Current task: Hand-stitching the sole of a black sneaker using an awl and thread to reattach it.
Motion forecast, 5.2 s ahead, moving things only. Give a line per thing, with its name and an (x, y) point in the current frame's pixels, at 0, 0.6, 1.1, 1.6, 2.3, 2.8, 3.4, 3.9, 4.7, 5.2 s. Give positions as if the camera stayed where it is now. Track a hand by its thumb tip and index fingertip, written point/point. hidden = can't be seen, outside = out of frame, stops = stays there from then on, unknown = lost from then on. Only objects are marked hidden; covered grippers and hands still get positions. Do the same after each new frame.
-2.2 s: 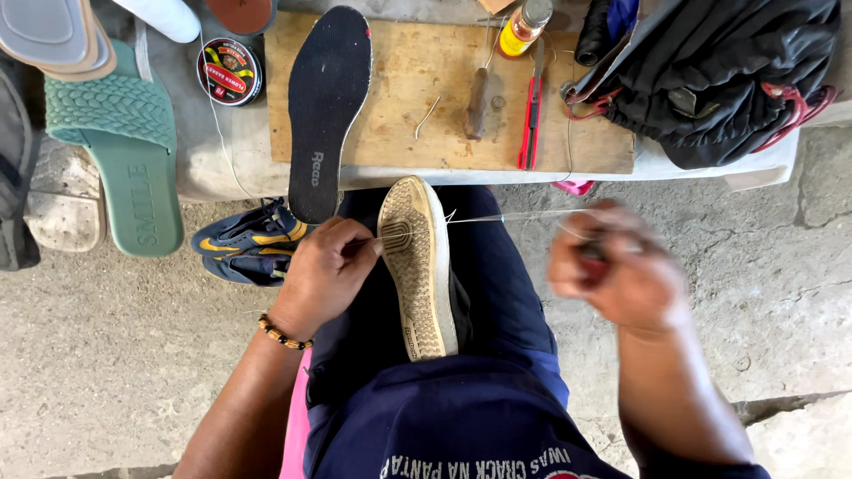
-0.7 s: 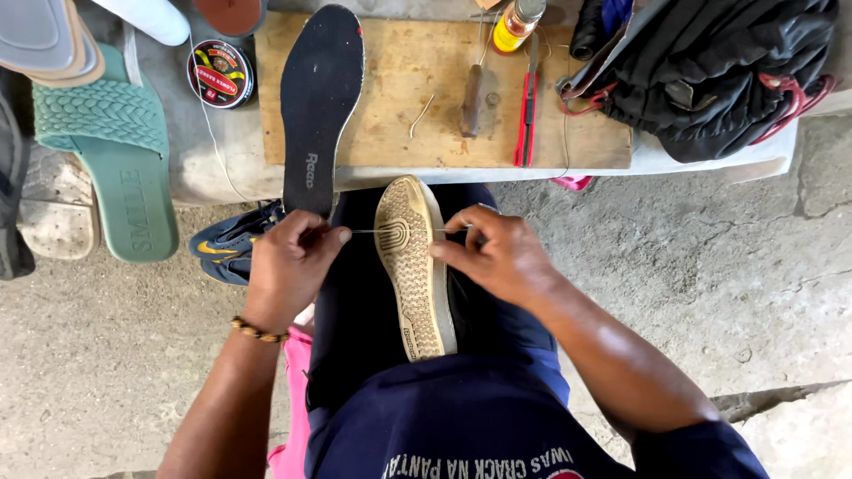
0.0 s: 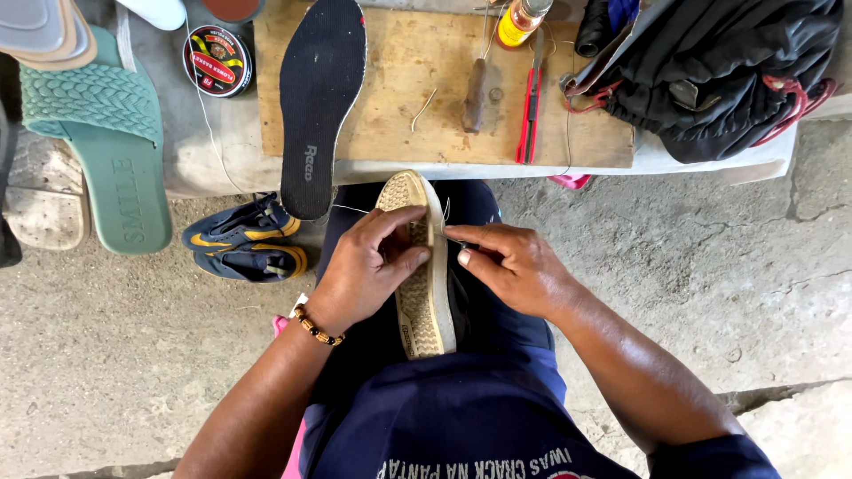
stitching awl with red and black handle: (469, 246) (464, 241) (463, 236) (468, 236) (463, 232) (461, 232) (470, 228) (458, 233) (460, 231) (481, 232)
white stitching thread: (445, 213) (445, 213) (445, 213) (445, 213) (445, 213) (445, 213) (402, 224) (416, 244) (420, 229) (435, 232)
left hand: (424, 246)/(424, 207) (428, 243)/(421, 203) (432, 250)/(427, 208) (435, 247)/(431, 208) (437, 246)/(429, 207) (434, 246)/(428, 206) (402, 227)/(404, 211) (410, 245)/(410, 246) (416, 243)/(421, 217) (441, 245)/(432, 202)
right hand: (463, 253)/(447, 228) (469, 239)/(444, 219) (462, 242)/(446, 236) (469, 250)/(454, 239) (458, 240)/(449, 230) (456, 242)/(449, 232) (458, 244)/(456, 212) (448, 238)/(459, 228) (447, 240)/(460, 231) (450, 240)/(481, 231)

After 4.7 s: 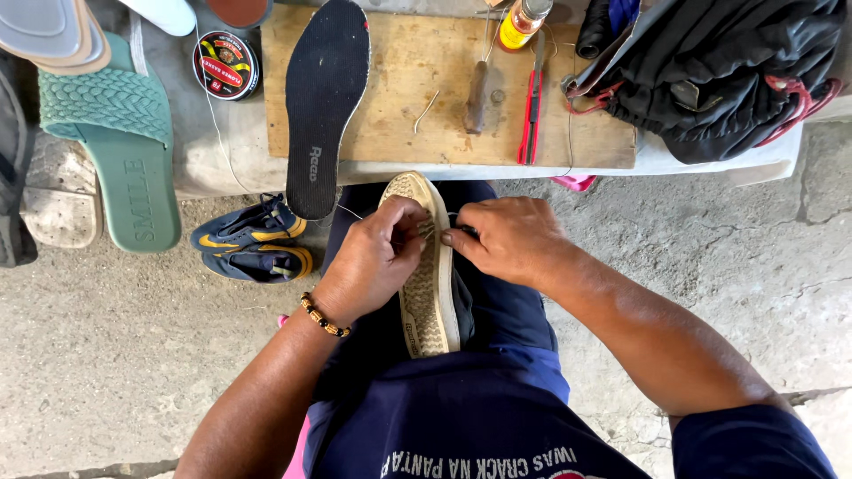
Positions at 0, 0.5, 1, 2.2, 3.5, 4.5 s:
stitching awl with red and black handle: (463, 230) (484, 231) (497, 234) (469, 242) (548, 271) (465, 241)
white stitching thread: (423, 228) (437, 230) (457, 226) (390, 227) (451, 223) (406, 234)
left hand: (419, 242)/(425, 215) (444, 243)/(435, 201) (445, 264)/(442, 197) (316, 206)/(303, 237) (317, 218)/(307, 240) (411, 245)/(400, 232)
right hand: (450, 238)/(463, 230) (453, 239)/(484, 230) (495, 221)/(489, 225) (426, 260)/(454, 243) (547, 251)/(518, 247) (440, 241)/(455, 219)

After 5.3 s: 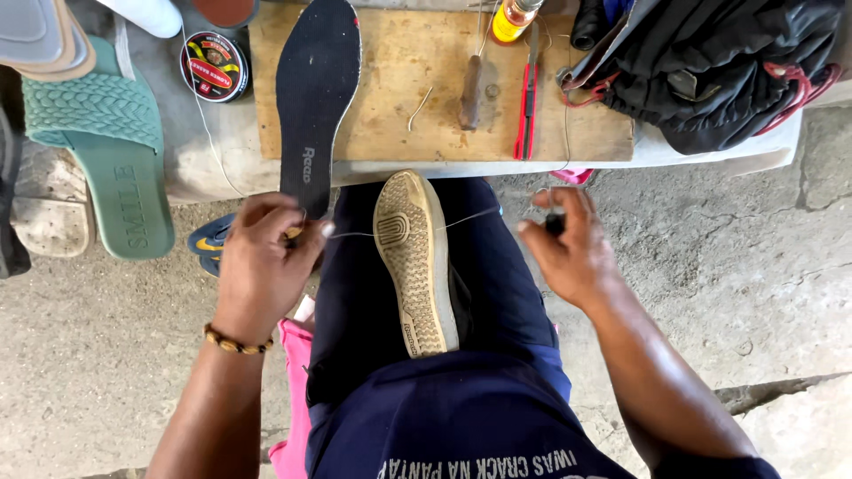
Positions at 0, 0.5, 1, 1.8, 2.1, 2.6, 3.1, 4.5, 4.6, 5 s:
stitching awl with red and black handle: (554, 222) (469, 251) (472, 247) (465, 239) stops
white stitching thread: (438, 229) (461, 205) (461, 205) (461, 205) (461, 205) (461, 205) (461, 205) (377, 241) (375, 240) (424, 233)
left hand: (335, 225)/(317, 230) (419, 247)/(402, 188) (430, 250)/(420, 192) (438, 252)/(429, 193) (437, 253)/(428, 193) (435, 250)/(427, 192) (434, 255)/(424, 193) (375, 247)/(374, 237) (374, 248)/(372, 243) (419, 245)/(425, 233)
right hand: (515, 224)/(530, 205) (459, 259)/(443, 230) (465, 249)/(444, 226) (463, 244)/(448, 236) (462, 247)/(448, 234) (459, 243)/(445, 233) (455, 248)/(447, 236) (449, 236)/(460, 234) stops

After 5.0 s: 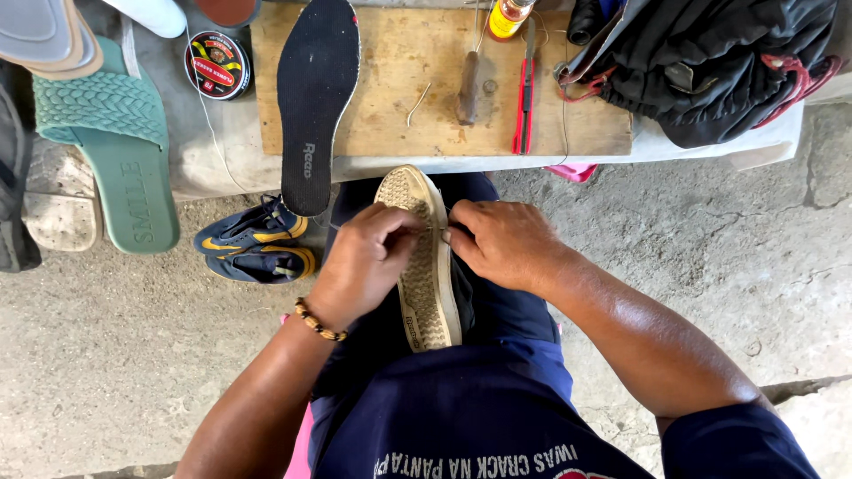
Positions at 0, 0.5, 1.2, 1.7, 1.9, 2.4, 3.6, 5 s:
stitching awl with red and black handle: (461, 230) (460, 230) (461, 229) (461, 230) (459, 231) (461, 231) (460, 229) (489, 230)
white stitching thread: (426, 229) (405, 238) (410, 218) (384, 218) (389, 215) (373, 217) (420, 230) (437, 230)
left hand: (420, 239)/(426, 227) (403, 248)/(401, 253) (404, 227)/(399, 220) (377, 224)/(377, 218) (381, 224)/(375, 219) (363, 226)/(366, 215) (419, 241)/(424, 231) (426, 235)/(437, 211)
right hand: (449, 236)/(459, 229) (449, 235)/(456, 226) (448, 235)/(455, 225) (449, 233)/(454, 225) (448, 234)/(454, 226) (449, 234)/(453, 225) (447, 235)/(460, 229) (454, 230)/(494, 233)

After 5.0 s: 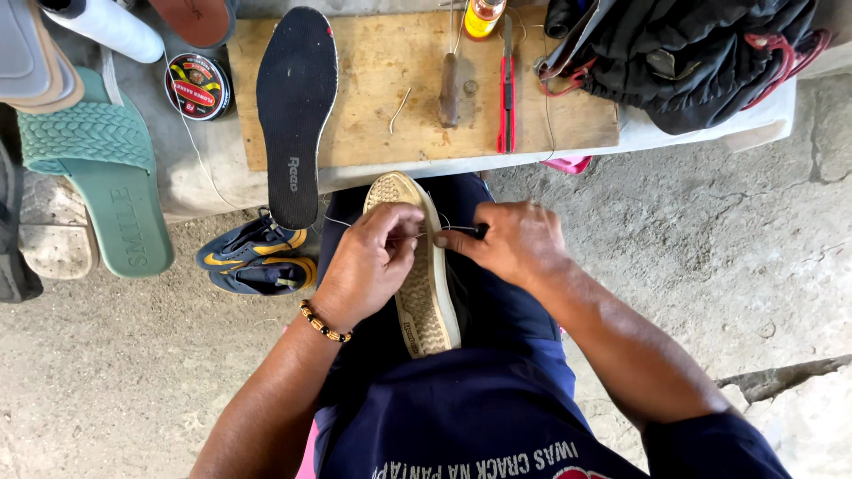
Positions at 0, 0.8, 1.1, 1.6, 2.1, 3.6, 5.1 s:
stitching awl with red and black handle: (477, 230) (496, 230) (456, 246) (467, 229) (476, 237) (505, 251) (465, 250)
white stitching thread: (426, 233) (449, 225) (437, 228) (374, 225) (376, 226) (447, 236) (391, 213)
left hand: (413, 240)/(422, 215) (429, 272)/(416, 200) (391, 235)/(372, 249) (288, 216)/(270, 241) (289, 218)/(272, 244) (395, 250)/(384, 237) (421, 258)/(412, 211)
right hand: (441, 233)/(483, 232) (485, 220)/(478, 230) (409, 263)/(439, 241) (453, 233)/(451, 219) (463, 236)/(454, 221) (504, 214)/(493, 249) (456, 253)/(437, 231)

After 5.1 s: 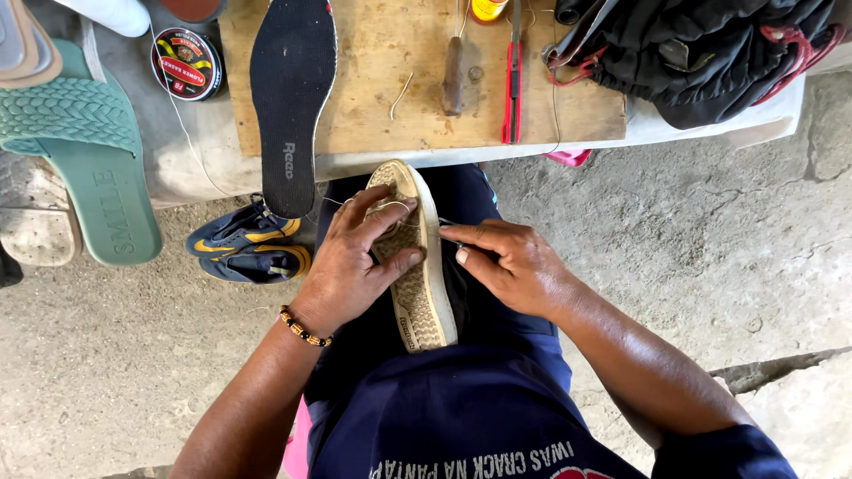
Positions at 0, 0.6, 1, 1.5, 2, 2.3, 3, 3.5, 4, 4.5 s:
stitching awl with red and black handle: (467, 245) (457, 240) (457, 241) (460, 239) (456, 241) (455, 237) (456, 236) (451, 238) (447, 232) (472, 233)
white stitching thread: (391, 205) (391, 207) (398, 211) (395, 213) (396, 211) (395, 209) (378, 226) (397, 260) (419, 236) (421, 237)
left hand: (421, 252)/(413, 203) (427, 251)/(415, 204) (433, 253)/(423, 207) (430, 257)/(421, 215) (431, 253)/(423, 211) (431, 253)/(421, 210) (375, 250)/(362, 227) (383, 260)/(386, 265) (411, 261)/(420, 227) (411, 247)/(416, 225)
right hand: (458, 247)/(439, 225) (460, 239)/(438, 229) (461, 241)/(446, 234) (456, 252)/(443, 240) (455, 236)/(444, 234) (450, 242)/(442, 233) (440, 244)/(446, 229) (441, 236)/(447, 231) (436, 241)/(448, 235) (437, 244)/(476, 240)

